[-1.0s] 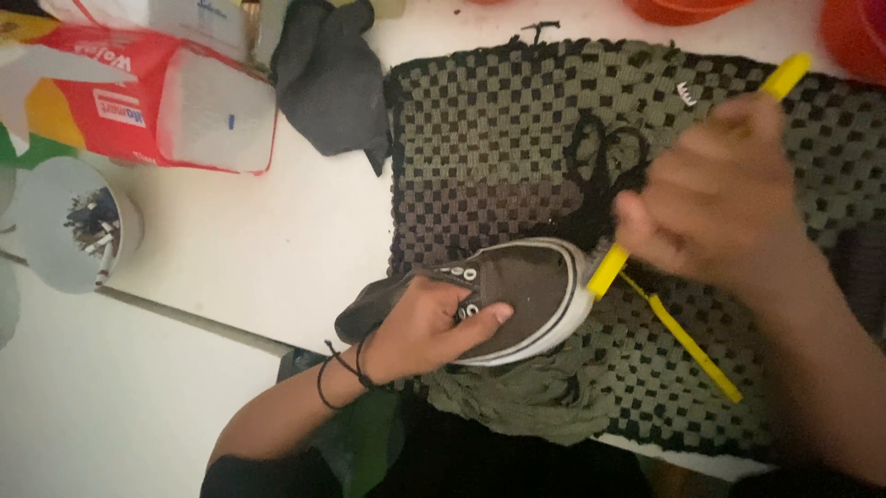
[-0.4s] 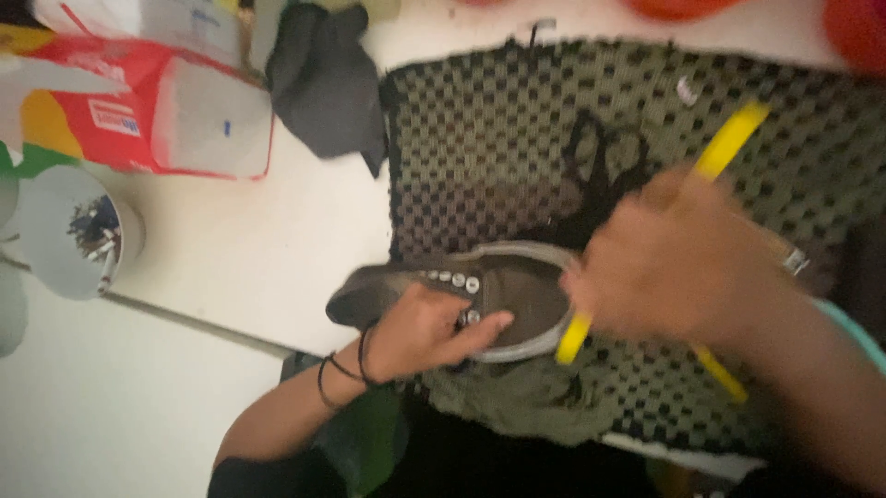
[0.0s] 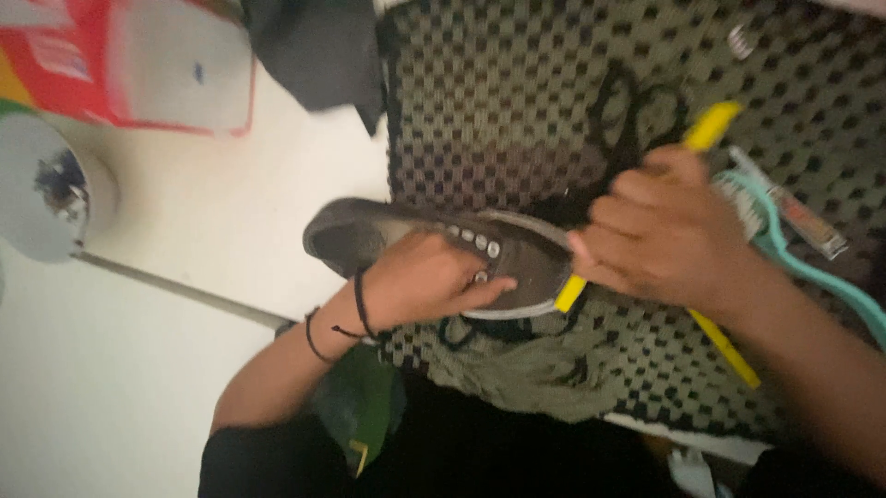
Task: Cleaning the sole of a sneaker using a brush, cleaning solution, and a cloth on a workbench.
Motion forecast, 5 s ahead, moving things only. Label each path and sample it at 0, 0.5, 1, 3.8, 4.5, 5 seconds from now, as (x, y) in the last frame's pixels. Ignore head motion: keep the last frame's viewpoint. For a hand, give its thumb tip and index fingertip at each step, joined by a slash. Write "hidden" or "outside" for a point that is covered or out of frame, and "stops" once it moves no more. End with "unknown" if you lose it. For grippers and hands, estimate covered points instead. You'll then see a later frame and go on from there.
dark canvas sneaker with white sole: (450, 257) (450, 258) (448, 256) (465, 224) (506, 229) (503, 225)
yellow long-handled brush: (642, 208) (646, 261) (680, 204) outside (796, 190) (766, 185)
left hand: (507, 290)/(454, 288) (509, 286)/(466, 280) (505, 290)/(452, 289) (518, 225)/(426, 242) (575, 217)/(539, 221) (567, 218)/(484, 241)
right hand: (574, 232)/(613, 243) (583, 266)/(609, 278) (589, 244)/(621, 251) outside (695, 248)/(713, 231) (674, 142)/(775, 196)

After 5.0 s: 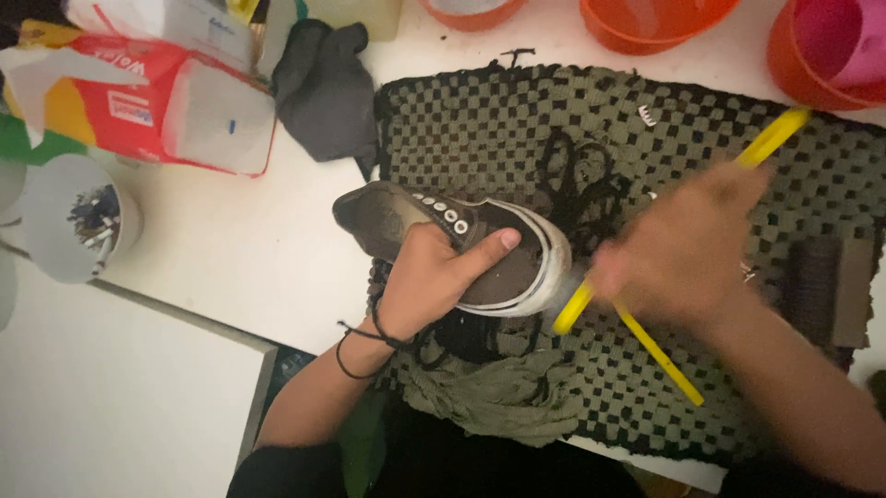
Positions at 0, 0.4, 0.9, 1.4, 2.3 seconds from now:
yellow long-handled brush: (676, 221) (721, 199) (689, 196) (652, 223) (671, 238)
right hand: (603, 188)/(684, 230) (639, 217)/(676, 247) (648, 180)/(732, 138) (556, 271)/(579, 270) (582, 245)/(638, 210)

